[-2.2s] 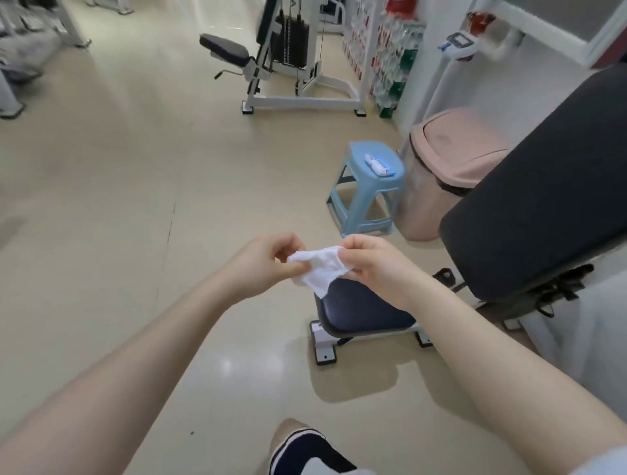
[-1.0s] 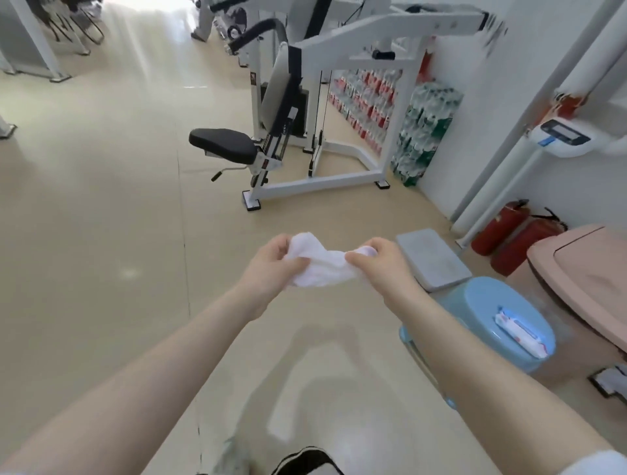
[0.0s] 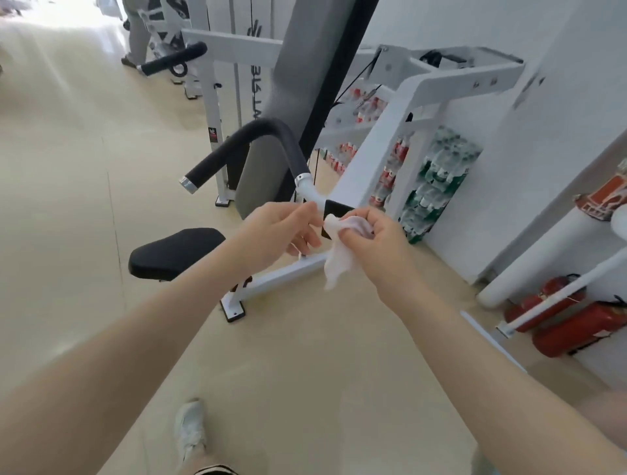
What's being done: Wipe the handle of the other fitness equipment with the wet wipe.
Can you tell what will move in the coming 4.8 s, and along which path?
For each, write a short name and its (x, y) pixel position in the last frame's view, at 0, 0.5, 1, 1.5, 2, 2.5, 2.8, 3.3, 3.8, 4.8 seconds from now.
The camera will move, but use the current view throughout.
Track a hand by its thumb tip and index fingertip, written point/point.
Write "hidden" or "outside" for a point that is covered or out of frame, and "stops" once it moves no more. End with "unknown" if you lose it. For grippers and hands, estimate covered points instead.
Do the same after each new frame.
white wet wipe: (341, 245) (298, 135) (274, 129) (285, 130) (206, 170) (233, 140) (230, 144) (284, 123) (241, 128) (270, 133)
left hand: (314, 203)/(327, 227) (277, 132)/(296, 117) (273, 121)/(291, 121) (251, 118)/(264, 117) (235, 122)/(241, 122) (236, 128)/(241, 129) (238, 120)/(246, 120) (251, 126)/(266, 122) (256, 115)/(266, 117) (249, 122)/(264, 109)
right hand: (339, 226)/(338, 225) (302, 142)/(305, 137) (277, 138)/(287, 133) (289, 139)/(289, 123) (211, 160)/(216, 171) (227, 137)/(233, 148) (221, 141)/(230, 154) (283, 120)/(286, 131) (242, 120)/(249, 128) (273, 139)/(261, 130)

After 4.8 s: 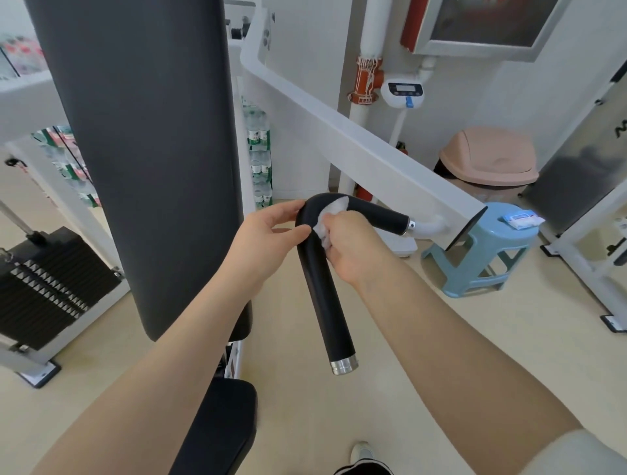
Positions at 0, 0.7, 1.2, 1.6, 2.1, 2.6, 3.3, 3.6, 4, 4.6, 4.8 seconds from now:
white wet wipe: (330, 215) (328, 255) (353, 311) (311, 325) (309, 333) (343, 271) (379, 205) (336, 235) (332, 232) (341, 292) (309, 246)
left hand: (307, 226)/(313, 196) (310, 235)/(308, 202) (309, 239)/(303, 204) (309, 236)/(303, 204) (304, 234)/(302, 207) (268, 218)/(288, 211) (305, 230)/(314, 206) (306, 231)/(313, 205) (310, 229)/(309, 203) (303, 239)/(298, 220) (290, 278)/(300, 262)
right hand: (325, 219)/(326, 222) (329, 258)/(321, 283) (367, 272)/(328, 303) (330, 320)/(310, 325) (334, 343)/(310, 327) (286, 241)/(290, 246) (384, 211)/(385, 202) (355, 231)/(341, 233) (340, 217)/(313, 222) (346, 312)/(351, 340) (325, 254)/(313, 245)

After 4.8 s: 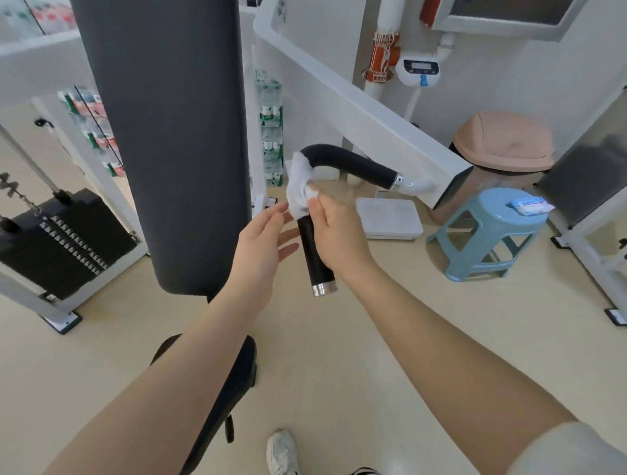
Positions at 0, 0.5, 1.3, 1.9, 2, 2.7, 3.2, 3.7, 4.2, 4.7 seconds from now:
white wet wipe: (300, 186) (254, 328) outside outside outside outside outside outside outside outside
left hand: (281, 213)/(292, 202) (214, 317)/(243, 314) outside outside outside outside outside outside outside outside
right hand: (313, 193)/(305, 188) (276, 302)/(270, 328) outside outside outside outside outside outside outside outside

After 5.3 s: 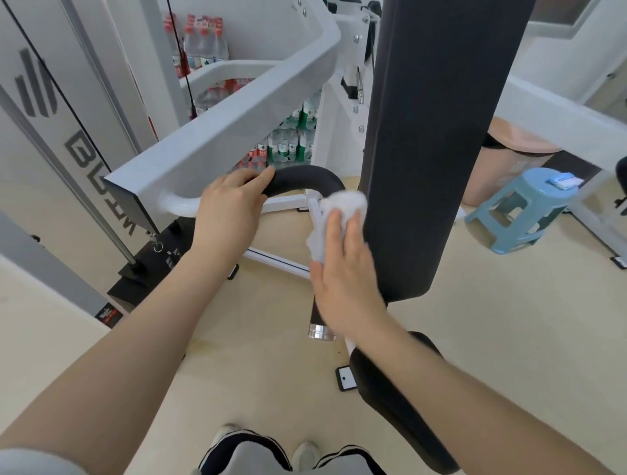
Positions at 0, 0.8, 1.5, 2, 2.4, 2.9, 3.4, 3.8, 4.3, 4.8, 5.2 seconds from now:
white wet wipe: (334, 218) (317, 198) (305, 184) (225, 201) (317, 175) (357, 215) (333, 225) (311, 312) (322, 242) (345, 287) (344, 277)
left hand: (258, 194)/(268, 167) (219, 222)/(206, 203) (234, 219)/(232, 195) (218, 218)/(200, 197) (239, 210)/(247, 194) (316, 224)/(319, 197) (328, 222)/(341, 216) (289, 216)/(299, 208) (284, 231)/(301, 229) (328, 261)/(334, 224) (309, 241)/(332, 227)
right hand: (314, 255)/(334, 204) (276, 187)/(268, 181) (321, 198)/(319, 175) (253, 216)/(239, 193) (297, 190)/(309, 193) (343, 213)/(356, 214) (320, 239)/(319, 208) (310, 308)/(313, 302) (327, 247)/(312, 239) (345, 245)/(317, 248) (337, 244)/(311, 251)

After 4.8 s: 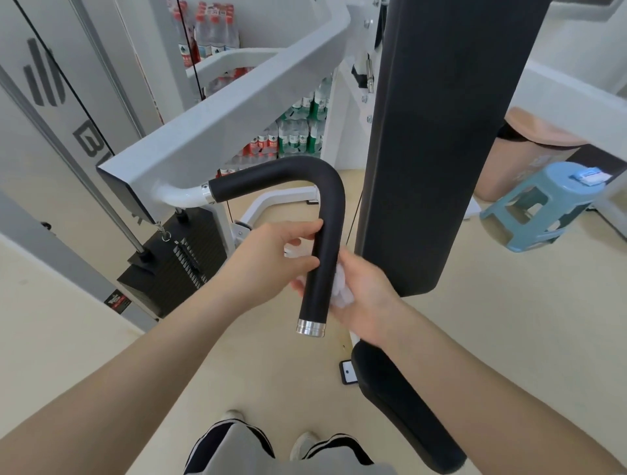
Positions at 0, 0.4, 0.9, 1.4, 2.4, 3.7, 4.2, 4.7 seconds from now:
white wet wipe: (337, 282) (337, 272) (309, 154) (246, 178) (320, 213) (346, 230) (318, 341) (592, 456)
left hand: (319, 255)/(327, 217) (301, 235)/(325, 221) (262, 207)/(289, 195) (224, 193)/(221, 160) (293, 203)/(321, 227) (265, 240)/(293, 251) (255, 272)/(286, 282) (619, 468)/(581, 414)
right hand: (339, 239)/(310, 241) (329, 238)/(303, 244) (296, 155)/(307, 161) (263, 193)/(262, 168) (313, 236)/(311, 207) (341, 182)/(308, 192) (327, 278)/(293, 312) (592, 411)/(537, 382)

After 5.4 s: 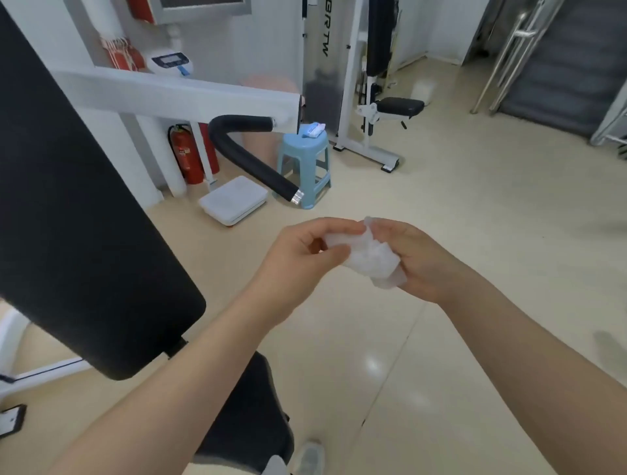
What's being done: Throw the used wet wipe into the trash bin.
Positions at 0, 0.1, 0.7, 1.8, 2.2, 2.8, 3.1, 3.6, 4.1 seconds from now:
white wet wipe: (368, 255) (386, 223) (430, 157) (347, 71) (319, 49) (281, 67) (274, 93) (277, 110) hidden
left hand: (345, 249)/(365, 230) (362, 221)/(385, 204) (416, 150)/(414, 142) (348, 64)/(346, 65) (322, 45)/(322, 46) (272, 68)/(271, 68) (257, 91)/(259, 94) (257, 102)/(257, 103) (262, 95)/(260, 92)
right hand: (367, 225)/(355, 242) (384, 194)/(370, 214) (438, 150)/(436, 153) (348, 71)/(348, 65) (318, 53)/(320, 51) (283, 69)/(282, 63) (278, 90)/(275, 92) (279, 110)/(279, 113) (289, 98)/(286, 97)

